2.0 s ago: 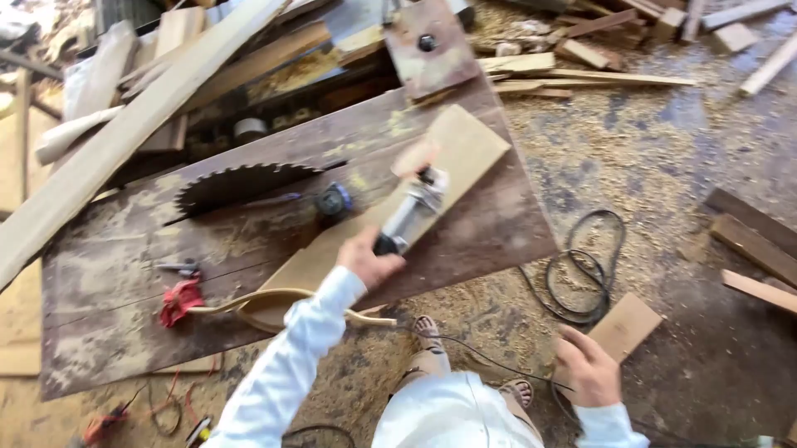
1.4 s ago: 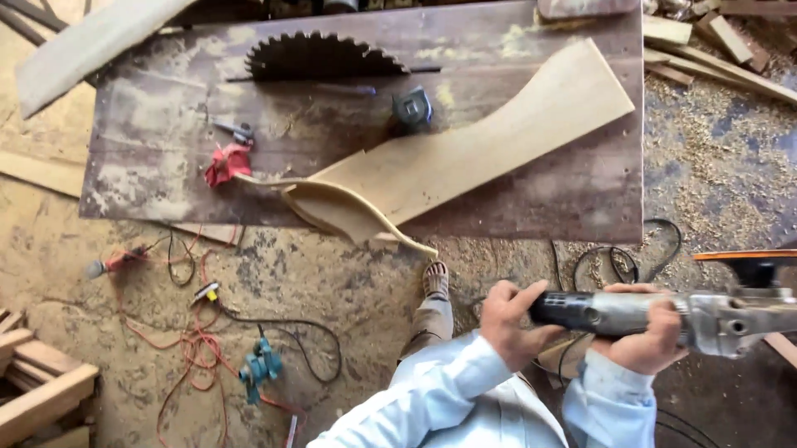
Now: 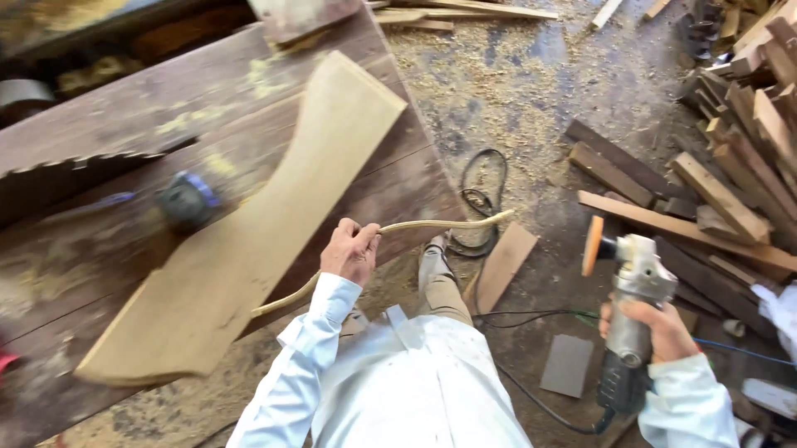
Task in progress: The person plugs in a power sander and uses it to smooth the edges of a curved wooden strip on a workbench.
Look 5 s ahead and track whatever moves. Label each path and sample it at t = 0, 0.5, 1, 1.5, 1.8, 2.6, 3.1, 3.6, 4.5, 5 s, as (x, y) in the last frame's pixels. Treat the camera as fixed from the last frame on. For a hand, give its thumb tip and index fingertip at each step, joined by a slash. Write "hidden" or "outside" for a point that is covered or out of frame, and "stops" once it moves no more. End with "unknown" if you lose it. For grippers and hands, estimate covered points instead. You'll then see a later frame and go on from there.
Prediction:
power sander with orange disc: (631, 320) (666, 198) (644, 138) (595, 115) (580, 126) (574, 131) (572, 127) (574, 116) (578, 125) (573, 125)
thin curved wooden strip: (381, 230) (402, 204) (405, 187) (402, 196) stops
left hand: (376, 235)/(375, 237) (393, 212)/(409, 191) (437, 182)/(406, 188) (448, 186)/(409, 193) (450, 187)/(405, 196) (447, 185)/(404, 194) stops
right hand: (624, 308)/(612, 298) (650, 194)/(634, 189) (624, 140)/(610, 144) (575, 128)/(583, 134) (560, 137)/(563, 138) (557, 144)/(551, 154) (558, 141)/(551, 150) (562, 129)/(563, 134) (564, 141)/(564, 146) (559, 143)/(564, 142)

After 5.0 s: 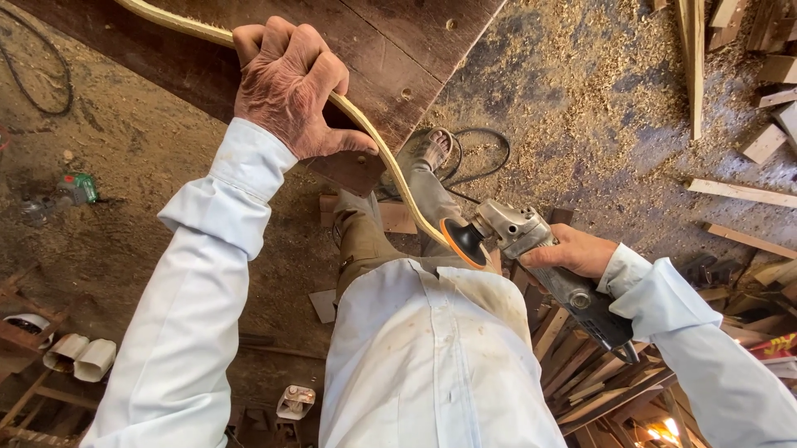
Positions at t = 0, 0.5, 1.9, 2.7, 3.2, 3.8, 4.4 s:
power sander with orange disc: (553, 269) (550, 268) (532, 251) (544, 257) (523, 245) (541, 257) (538, 254)
right hand: (524, 262)/(528, 265) (525, 261)/(514, 255) (510, 243)/(509, 243) (517, 251)/(517, 254) (503, 238)/(497, 232) (513, 254)/(509, 256) (512, 248)/(505, 249)

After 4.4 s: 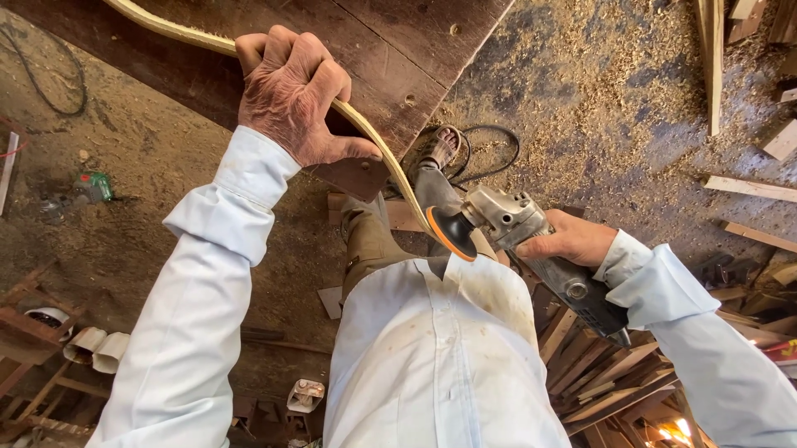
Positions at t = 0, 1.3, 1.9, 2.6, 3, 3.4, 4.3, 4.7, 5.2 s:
power sander with orange disc: (545, 259) (560, 271) (542, 252) (543, 262) (533, 253) (537, 258) (533, 256) (541, 261) (544, 259)
right hand: (519, 253)/(512, 254) (534, 265)/(526, 265) (518, 246)/(512, 246) (517, 259)/(520, 257) (511, 250)/(493, 236) (513, 256)/(497, 248) (511, 253)/(501, 250) (514, 258)/(506, 255) (521, 252)/(521, 256)

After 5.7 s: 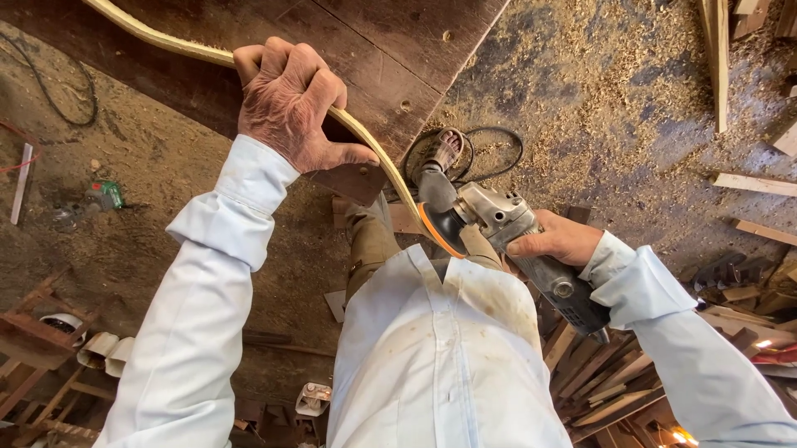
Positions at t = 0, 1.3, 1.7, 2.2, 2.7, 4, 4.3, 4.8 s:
power sander with orange disc: (533, 255) (552, 261) (539, 252) (540, 256) (544, 260) stops
right hand: (511, 251)/(502, 247) (527, 257)/(516, 251) (515, 250)/(517, 252) (515, 254)/(508, 244) (518, 256)/(503, 243) (526, 262)/(509, 252) stops

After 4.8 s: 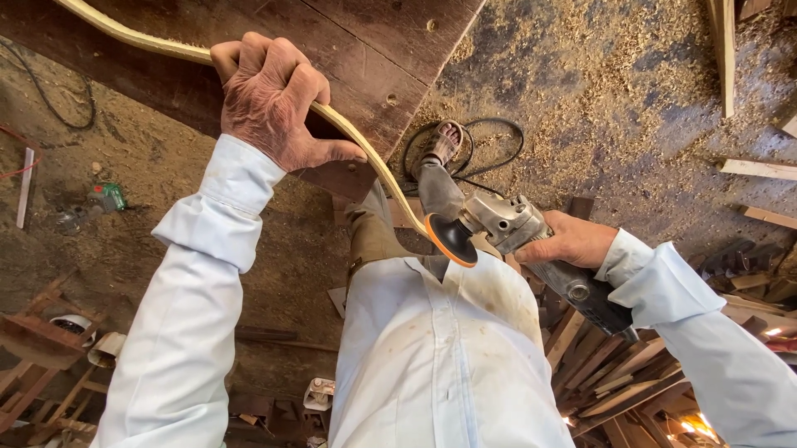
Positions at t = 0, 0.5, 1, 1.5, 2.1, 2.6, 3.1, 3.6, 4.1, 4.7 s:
power sander with orange disc: (545, 259) (568, 261) (621, 272) (726, 326) (700, 319) (586, 376) (458, 279) (410, 207) (410, 205) (401, 198)
thin curved wooden strip: (290, 91) (287, 92) (293, 122) outside (253, 124) (249, 132) (199, 133) (187, 122) stops
left hand: (368, 163)/(312, 98) (365, 168)/(310, 103) (343, 163)/(316, 123) (40, 104)/(69, 114) (258, 118)/(234, 147) (275, 139)/(249, 132) (211, 136)/(227, 113) (196, 136)/(232, 108) stops
right hand: (519, 257)/(500, 243) (546, 255)/(550, 253) (614, 260)/(587, 228) (753, 321)/(700, 292) (729, 308)/(686, 264) (602, 376)/(605, 298) (416, 294)/(445, 278) (375, 238)/(432, 240) (378, 239)/(437, 235) (371, 234)/(428, 235)

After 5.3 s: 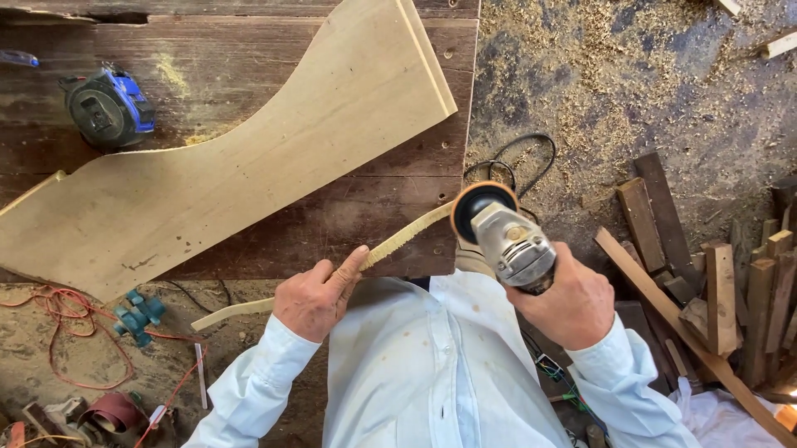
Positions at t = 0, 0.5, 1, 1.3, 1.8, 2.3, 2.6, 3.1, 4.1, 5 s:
power sander with orange disc: (516, 249) (525, 254) (531, 253) (500, 259) (593, 253) (614, 273) (612, 280) (611, 282) (524, 220) (520, 245)
thin curved wooden strip: (345, 271) (344, 269) (343, 268) (342, 267) (335, 275) (331, 280) (365, 260) (428, 228) (456, 202) (454, 204)
left hand: (352, 277)/(369, 251) (349, 276)/(366, 250) (348, 274)/(367, 248) (348, 272)/(366, 248) (336, 266)/(364, 256) (335, 269)/(370, 261) (368, 247)/(396, 238) (431, 230)/(438, 209) (449, 215)/(467, 185) (447, 216)/(467, 186)
right hand: (504, 287)/(548, 264) (513, 289)/(553, 265) (518, 288)/(560, 266) (492, 294)/(531, 269) (567, 283)/(611, 253) (582, 291)/(619, 277) (582, 288)/(603, 270) (621, 264)/(588, 257) (531, 197)/(500, 204) (515, 229)/(502, 236)

